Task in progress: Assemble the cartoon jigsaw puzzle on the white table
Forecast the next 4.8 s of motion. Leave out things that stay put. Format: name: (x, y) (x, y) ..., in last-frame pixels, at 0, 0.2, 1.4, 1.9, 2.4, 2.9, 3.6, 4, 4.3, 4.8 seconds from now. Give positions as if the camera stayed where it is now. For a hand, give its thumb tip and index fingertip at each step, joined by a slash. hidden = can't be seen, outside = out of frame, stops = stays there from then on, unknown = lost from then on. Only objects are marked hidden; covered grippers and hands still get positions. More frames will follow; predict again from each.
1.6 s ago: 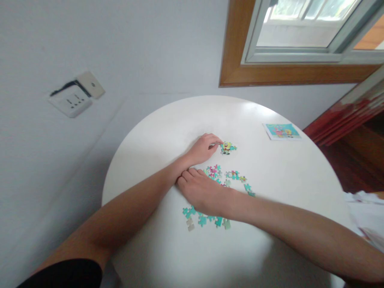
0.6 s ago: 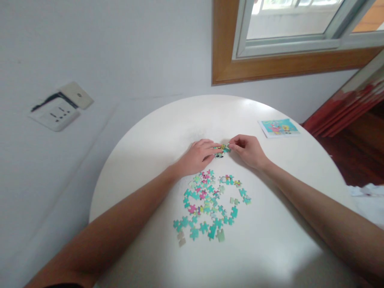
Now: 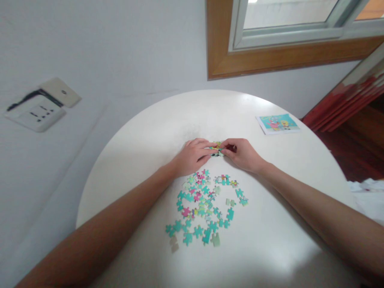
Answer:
left hand: (210, 156)/(222, 152) (210, 156)/(222, 152) (209, 156)/(223, 152) (208, 156)/(223, 153) (209, 156)/(223, 153) (210, 154)/(222, 146) (202, 145)/(206, 146) (204, 146)/(207, 147) stops
right hand: (222, 151)/(220, 152) (222, 151)/(221, 153) (225, 148)/(224, 151) (223, 153)/(223, 154) (224, 152)/(223, 154) (224, 146)/(224, 151) (238, 137)/(230, 134) (237, 141)/(229, 141) (237, 142)/(228, 143) (236, 144)/(227, 144)

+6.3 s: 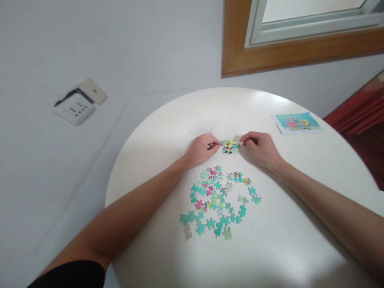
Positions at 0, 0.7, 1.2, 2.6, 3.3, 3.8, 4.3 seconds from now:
teal patterned puzzle piece: (236, 178) (236, 178) (236, 178) (235, 175) (239, 144) stops
left hand: (218, 146)/(222, 147) (218, 146)/(222, 147) (218, 145)/(222, 146) (223, 152)/(233, 146) (227, 162)/(238, 153) (226, 161)/(237, 152) (222, 148)/(231, 142)
right hand: (248, 143)/(240, 143) (248, 143)/(239, 144) (245, 146)/(237, 146) (241, 175)/(233, 178) (239, 142)/(237, 143) (241, 144)/(238, 146) (246, 143)/(242, 143)

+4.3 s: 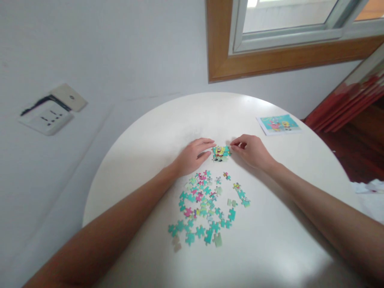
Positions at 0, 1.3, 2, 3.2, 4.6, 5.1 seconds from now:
teal patterned puzzle piece: (230, 148) (226, 151) (226, 151) (228, 156) stops
small teal puzzle piece: (228, 225) (228, 225) (228, 225) (218, 192) (225, 148) (225, 149)
left hand: (211, 152)/(219, 146) (214, 160)/(219, 151) (214, 160)/(220, 155) (214, 161)/(221, 157) (216, 166)/(224, 162) (216, 166)/(224, 161)
right hand: (233, 146)/(230, 147) (229, 154)/(228, 152) (230, 155)/(229, 154) (226, 195)/(221, 203) (226, 147)/(225, 148) (228, 145)/(225, 148)

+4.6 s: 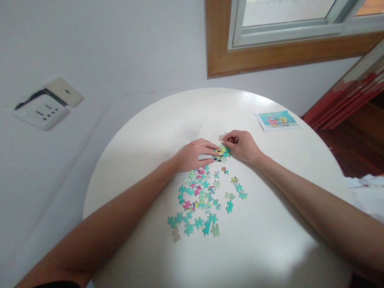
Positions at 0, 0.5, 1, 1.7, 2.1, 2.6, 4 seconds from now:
teal knobbed puzzle piece: (199, 223) (199, 223) (199, 223) (199, 223) (194, 222) (237, 131) (220, 143)
right hand: (224, 143)/(223, 143) (226, 141)/(224, 143) (229, 144)/(220, 144) (195, 227)/(196, 219) (199, 225)/(194, 229) (234, 131)/(234, 128) (221, 141)/(219, 144)

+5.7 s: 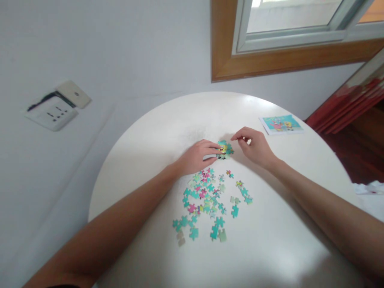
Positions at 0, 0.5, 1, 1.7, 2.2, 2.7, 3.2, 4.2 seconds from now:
pale green puzzle piece: (235, 201) (235, 201) (235, 201) (235, 201) (229, 196) (229, 153) (234, 147) (230, 154)
right hand: (241, 141)/(231, 142) (234, 148)/(226, 150) (246, 141)/(240, 142) (237, 176)/(236, 178) (241, 201)/(228, 200) (232, 156)/(228, 159) (236, 146)/(234, 148) (234, 153)/(233, 156)

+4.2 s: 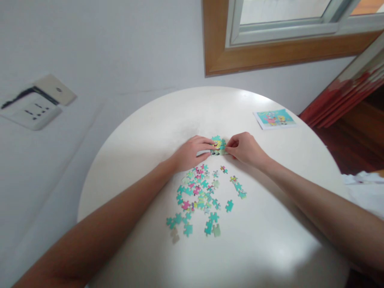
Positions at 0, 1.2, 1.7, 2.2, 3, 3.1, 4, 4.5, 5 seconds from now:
pale green edge puzzle piece: (217, 230) (217, 230) (217, 230) (217, 230) (215, 230) (213, 199) (230, 149) stops
teal edge puzzle piece: (208, 228) (208, 228) (208, 228) (208, 228) (208, 228) (208, 228) (208, 228) (208, 228) (207, 216)
right hand: (228, 149)/(228, 152) (227, 146)/(230, 147) (227, 147)/(231, 148) (216, 194)/(220, 199) (225, 232)/(215, 238) (222, 198)/(220, 206) (230, 149)/(230, 150) (222, 158)/(222, 160) (205, 229)/(208, 231)

